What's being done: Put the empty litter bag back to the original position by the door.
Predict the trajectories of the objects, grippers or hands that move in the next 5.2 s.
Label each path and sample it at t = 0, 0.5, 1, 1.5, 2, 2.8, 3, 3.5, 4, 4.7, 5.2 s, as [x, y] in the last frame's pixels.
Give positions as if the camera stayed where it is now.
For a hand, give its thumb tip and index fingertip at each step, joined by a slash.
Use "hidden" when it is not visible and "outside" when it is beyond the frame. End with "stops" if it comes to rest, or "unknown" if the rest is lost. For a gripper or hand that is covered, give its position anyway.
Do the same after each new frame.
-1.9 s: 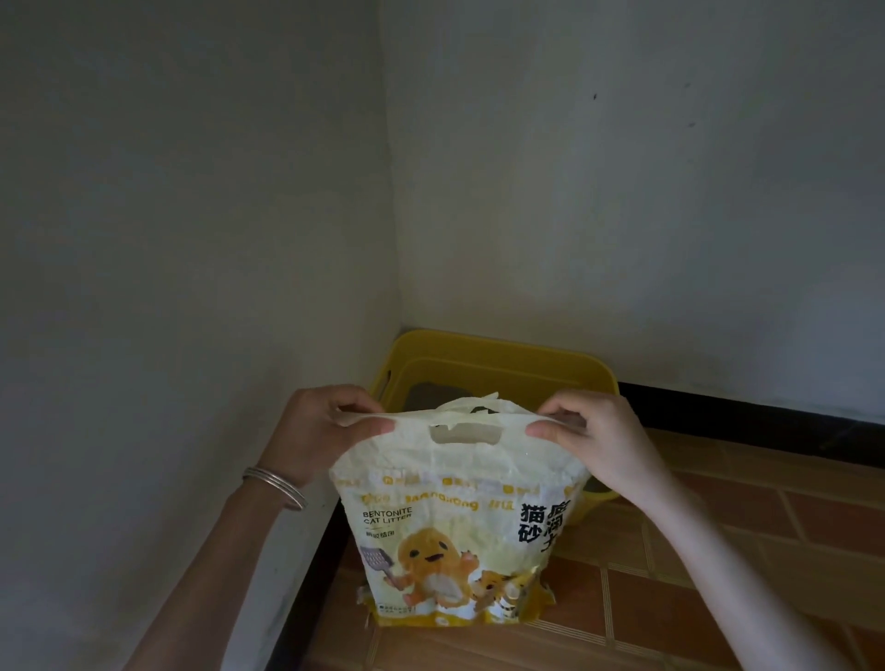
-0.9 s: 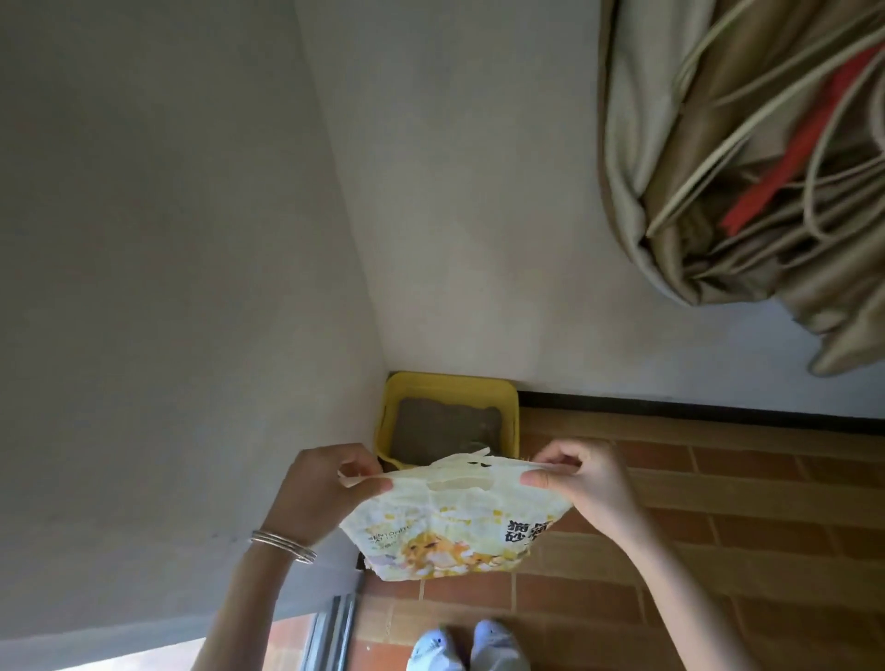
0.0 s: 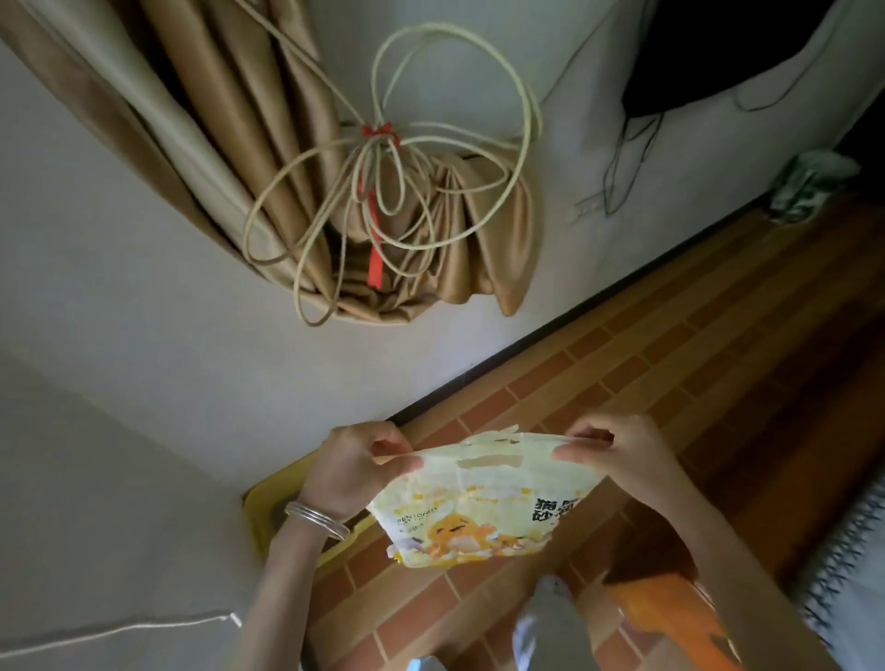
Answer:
white and yellow cat litter bag: [481, 501] [658, 389] [758, 302] [769, 240] [805, 184] outside outside outside outside outside outside
left hand: [421, 465]/[414, 462] [604, 338]/[598, 334] [704, 266]/[698, 263] [741, 189]/[735, 184] [777, 159]/[772, 154] outside outside outside outside outside outside
right hand: [552, 456]/[562, 455] [727, 349]/[743, 344] [833, 281]/[858, 271] [847, 207]/[860, 203] [870, 186]/[882, 182] outside outside outside outside outside outside

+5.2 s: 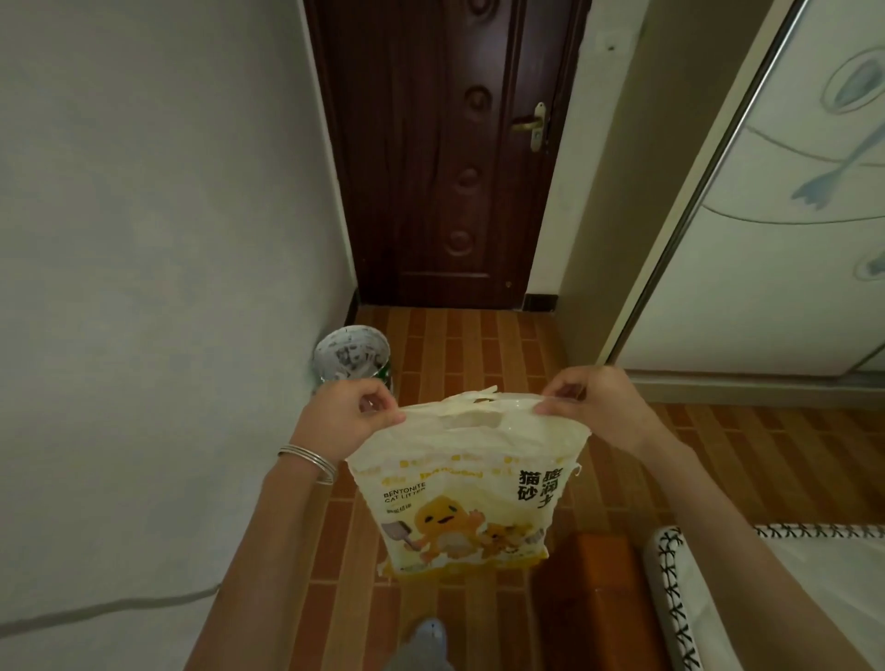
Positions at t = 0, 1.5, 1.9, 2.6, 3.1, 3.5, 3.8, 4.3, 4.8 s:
white and yellow cat litter bag: [466, 487] [517, 214] [518, 193] [529, 173] [535, 202] [525, 249] [522, 261] [525, 246] [534, 233]
left hand: [406, 415]/[396, 414] [487, 210]/[483, 206] [494, 184]/[491, 182] [509, 170]/[508, 166] [518, 196]/[516, 196] [510, 241]/[508, 242] [509, 254]/[508, 253] [510, 244]/[509, 238] [535, 178]/[535, 167]
right hand: [532, 409]/[539, 404] [554, 209]/[556, 205] [552, 183]/[554, 183] [558, 174]/[560, 173] [557, 200]/[558, 200] [546, 248]/[546, 249] [542, 260]/[542, 263] [543, 249]/[549, 243] [560, 180]/[569, 172]

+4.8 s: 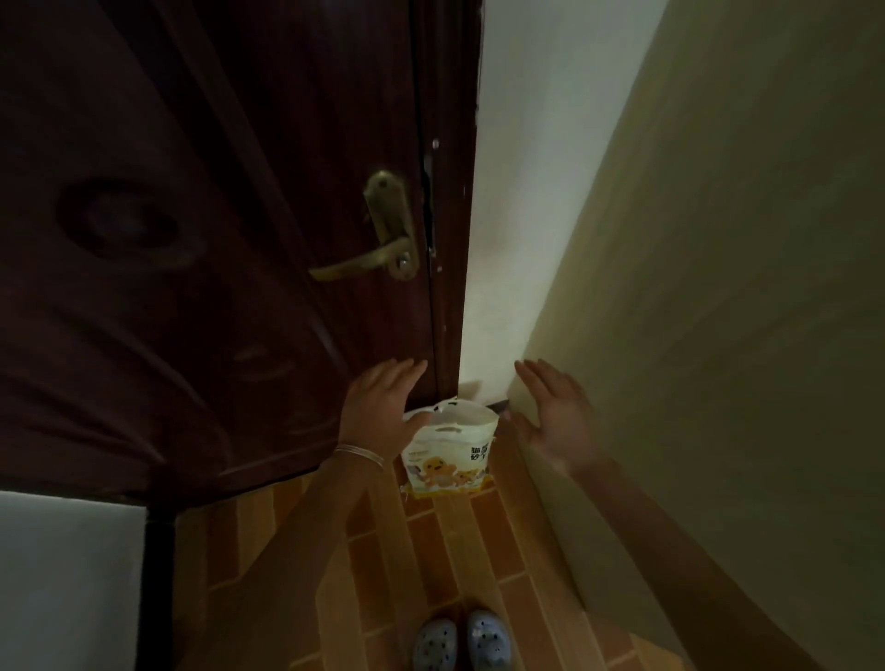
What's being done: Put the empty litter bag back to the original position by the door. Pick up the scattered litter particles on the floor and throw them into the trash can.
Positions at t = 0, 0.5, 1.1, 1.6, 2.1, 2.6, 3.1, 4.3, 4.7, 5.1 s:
left hand: [431, 410]/[422, 359] [505, 490]/[503, 407] outside unknown
right hand: [505, 409]/[519, 361] [616, 542]/[637, 454] outside unknown

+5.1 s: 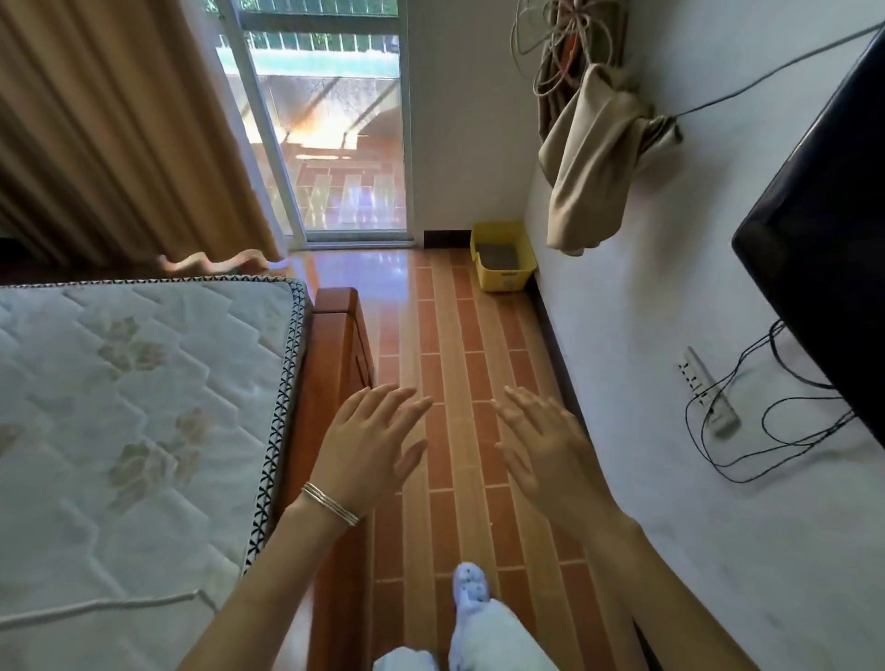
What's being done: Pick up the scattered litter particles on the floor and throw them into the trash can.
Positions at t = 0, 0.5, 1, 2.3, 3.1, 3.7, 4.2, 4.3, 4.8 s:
left hand: [424, 440]/[427, 403] [440, 299]/[441, 272] [431, 233]/[434, 212] [435, 102]/[440, 91] [447, 77]/[458, 70] [457, 101]/[470, 97] [474, 137]/[486, 133] [474, 152]/[486, 149] [464, 241]/[474, 240]
right hand: [497, 446]/[495, 400] [497, 305]/[495, 278] [478, 244]/[477, 224] [463, 103]/[465, 94] [470, 84]/[480, 77] [475, 114]/[487, 111] [482, 149]/[494, 144] [482, 161]/[494, 155] [470, 253]/[480, 250]

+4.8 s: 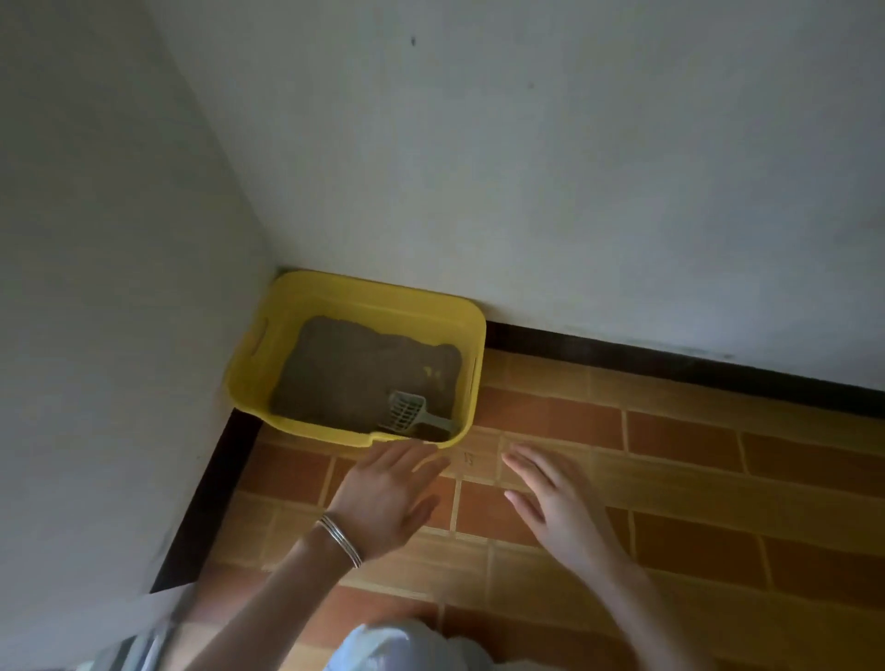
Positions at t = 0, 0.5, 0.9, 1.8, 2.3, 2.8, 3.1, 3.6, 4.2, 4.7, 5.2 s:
left hand: [436, 507]/[447, 466] [437, 512]/[445, 486] [427, 465]/[436, 458] [423, 463]/[440, 457] [426, 464]/[442, 456] stops
right hand: [505, 499]/[502, 458] [481, 510]/[480, 483] [482, 482]/[481, 460] [468, 462]/[469, 461] [467, 462]/[468, 460] [468, 469]/[471, 455] [462, 468]/[467, 450] [464, 458]/[467, 457] [450, 471]/[448, 464] [472, 474]/[475, 459] [468, 463]/[471, 461]

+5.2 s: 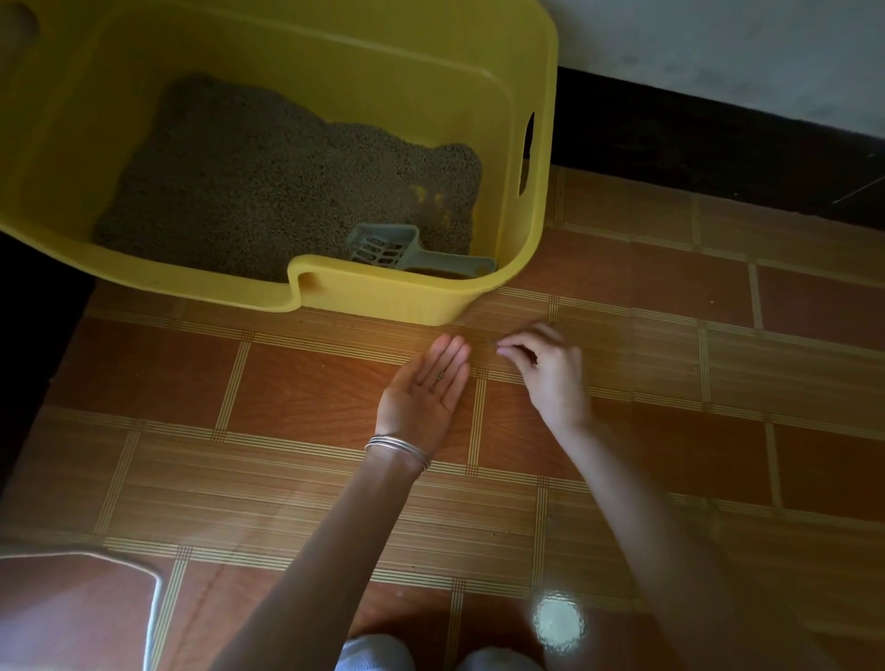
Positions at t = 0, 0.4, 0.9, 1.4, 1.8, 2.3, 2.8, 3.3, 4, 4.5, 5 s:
right hand: [498, 350]/[503, 346] [505, 350]/[507, 349] [462, 364]/[464, 355] [497, 368]/[507, 335] [494, 346]/[497, 342] [499, 343]/[499, 345] [510, 355]/[507, 344] [503, 348]/[510, 348] [511, 342]/[512, 336] [496, 346]/[502, 344] [470, 354]/[475, 353]

